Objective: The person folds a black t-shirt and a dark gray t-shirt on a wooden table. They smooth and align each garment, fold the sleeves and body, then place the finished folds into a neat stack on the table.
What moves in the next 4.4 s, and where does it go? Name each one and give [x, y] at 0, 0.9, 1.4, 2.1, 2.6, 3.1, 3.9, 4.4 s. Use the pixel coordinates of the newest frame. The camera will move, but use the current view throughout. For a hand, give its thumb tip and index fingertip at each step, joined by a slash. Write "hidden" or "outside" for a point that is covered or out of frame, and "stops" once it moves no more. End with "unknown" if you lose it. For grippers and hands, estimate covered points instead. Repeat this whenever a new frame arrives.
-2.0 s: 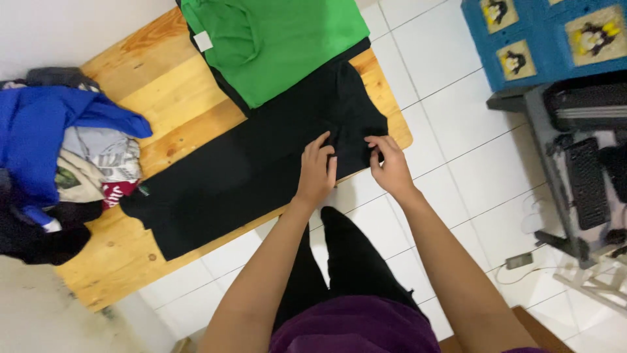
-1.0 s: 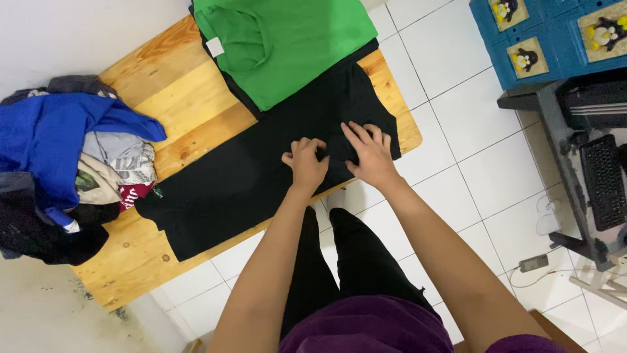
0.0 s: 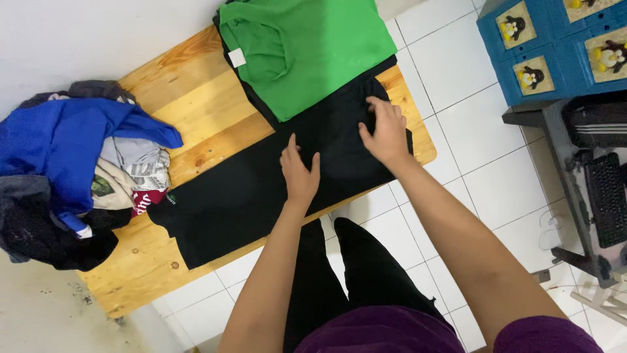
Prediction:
black Lacoste t-shirt: [284, 173] [289, 175] [277, 177] [269, 185] [263, 189] [261, 193] [264, 186] [267, 184]
left hand: [315, 154]/[293, 135] [348, 187]/[337, 146] [323, 180]/[306, 158] [233, 222]/[200, 207] [218, 219]/[182, 216] [214, 222]/[180, 214] [228, 194]/[200, 173] [182, 218]/[144, 212]
right hand: [362, 127]/[367, 101] [335, 173]/[329, 152] [323, 163]/[313, 143] [309, 171]/[301, 146] [277, 184]/[270, 160] [263, 198]/[245, 173] [258, 194]/[245, 167] [257, 195]/[243, 167]

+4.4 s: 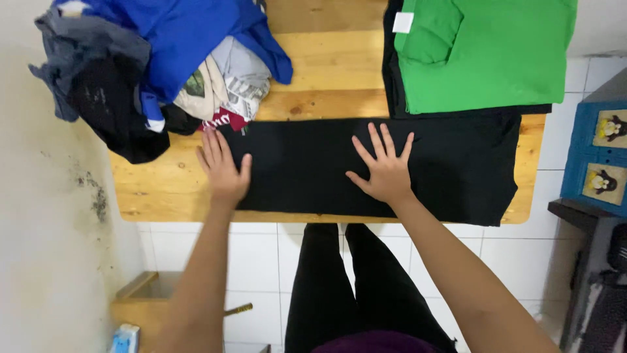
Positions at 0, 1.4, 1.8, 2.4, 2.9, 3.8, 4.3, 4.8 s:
black Lacoste t-shirt: [370, 169] [364, 175] [372, 189] [375, 210] [375, 210] [362, 168] [358, 172] [360, 167]
left hand: [251, 155]/[219, 131] [271, 184]/[237, 160] [328, 200]/[304, 177] [434, 273]/[427, 237] [466, 285]/[461, 254] [468, 209]/[432, 217] [479, 205]/[456, 216] [463, 212]/[445, 219]
right hand: [346, 172]/[351, 138] [432, 184]/[449, 157] [452, 191]/[467, 171] [477, 250]/[495, 218] [520, 232]/[516, 217] [511, 143]/[513, 123] [495, 150]/[501, 131] [503, 137]/[498, 123]

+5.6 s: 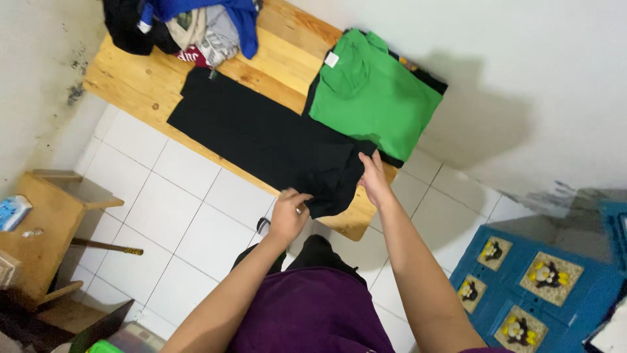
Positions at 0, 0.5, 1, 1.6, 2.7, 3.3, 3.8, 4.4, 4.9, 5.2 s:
black Lacoste t-shirt: [274, 143] [256, 133] [213, 111] [203, 108] [234, 122] [254, 123] [256, 127] [241, 112] stops
left hand: [304, 207]/[312, 199] [278, 175]/[284, 168] [188, 125]/[196, 114] [165, 116]/[169, 110] [203, 124]/[191, 119] [219, 99]/[211, 92] [221, 102]/[219, 100] [230, 119]/[228, 93] [234, 147]/[238, 104] [222, 125]/[228, 90]
right hand: [360, 151]/[373, 145] [333, 123]/[348, 120] [240, 72]/[266, 76] [164, 45]/[193, 53] [269, 129]/[279, 135] [277, 121]/[291, 123] [284, 121]/[290, 115] [247, 113]/[246, 93] [249, 110]/[271, 90] [243, 123]/[267, 108]

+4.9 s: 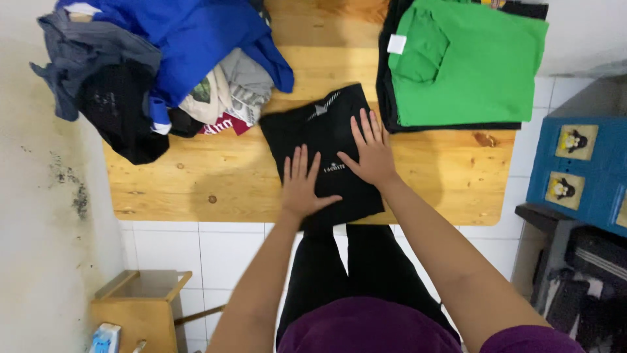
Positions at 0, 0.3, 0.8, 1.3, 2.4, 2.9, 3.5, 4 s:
black Lacoste t-shirt: [324, 157] [318, 157] [314, 160] [313, 159] [330, 140] [335, 137] [336, 137] [329, 139]
left hand: [341, 202]/[318, 153] [316, 186]/[300, 143] [324, 209]/[296, 179] [337, 231]/[331, 190] [372, 173]/[369, 149] [376, 175]/[377, 147] [379, 192]/[372, 143] [378, 194]/[371, 147]
right hand: [337, 154]/[351, 118] [337, 172]/[356, 140] [323, 196]/[309, 168] [354, 151]/[350, 134] [389, 191]/[388, 182] [385, 193]/[387, 200] [389, 179]/[395, 168] [362, 134]/[367, 130]

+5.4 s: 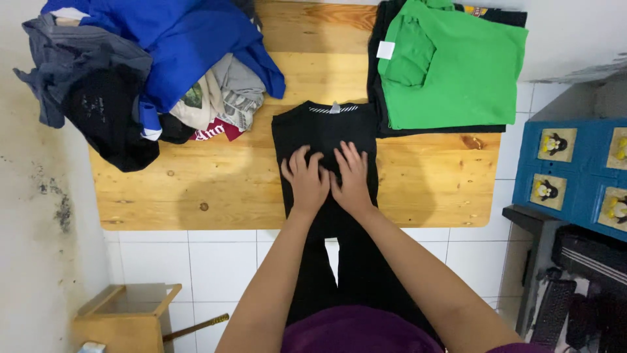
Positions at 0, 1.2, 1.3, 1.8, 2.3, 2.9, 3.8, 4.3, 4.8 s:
black Lacoste t-shirt: [327, 169] [322, 171] [320, 169] [318, 166] [320, 164] [320, 164] [328, 185] [319, 191] [315, 173]
left hand: [321, 170]/[321, 157] [300, 184]/[272, 160] [295, 180]/[264, 160] [328, 227]/[318, 192] [321, 226]/[307, 207] [294, 231]/[267, 240] [316, 248]/[296, 238] [293, 241]/[311, 219] [323, 235]/[273, 234]
right hand: [332, 172]/[334, 149] [345, 167]/[354, 138] [343, 165]/[357, 138] [329, 207]/[328, 181] [336, 214]/[349, 188] [361, 241]/[377, 208] [343, 232]/[329, 209] [337, 226]/[314, 240] [374, 166]/[367, 162]

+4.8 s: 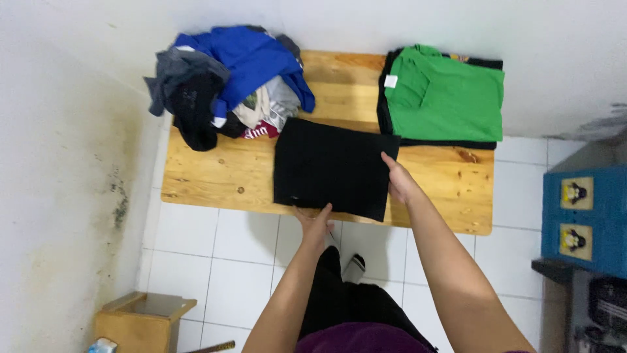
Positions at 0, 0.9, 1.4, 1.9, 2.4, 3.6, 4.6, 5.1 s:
black Lacoste t-shirt: [333, 169] [334, 166] [334, 166] [332, 169] [330, 170] [331, 166] [473, 111] [468, 114]
left hand: [334, 202]/[293, 205] [324, 173]/[316, 146] [347, 156]/[347, 135] [313, 142]/[294, 119] [328, 179]/[321, 154] [297, 172]/[272, 171] [419, 119]/[420, 76] [429, 94]/[434, 96]
right hand: [379, 152]/[376, 156] [354, 180]/[366, 154] [339, 166]/[341, 139] [355, 152]/[369, 132] [352, 179]/[357, 157] [382, 208]/[378, 194] [616, 99]/[619, 86] [588, 90]/[576, 89]

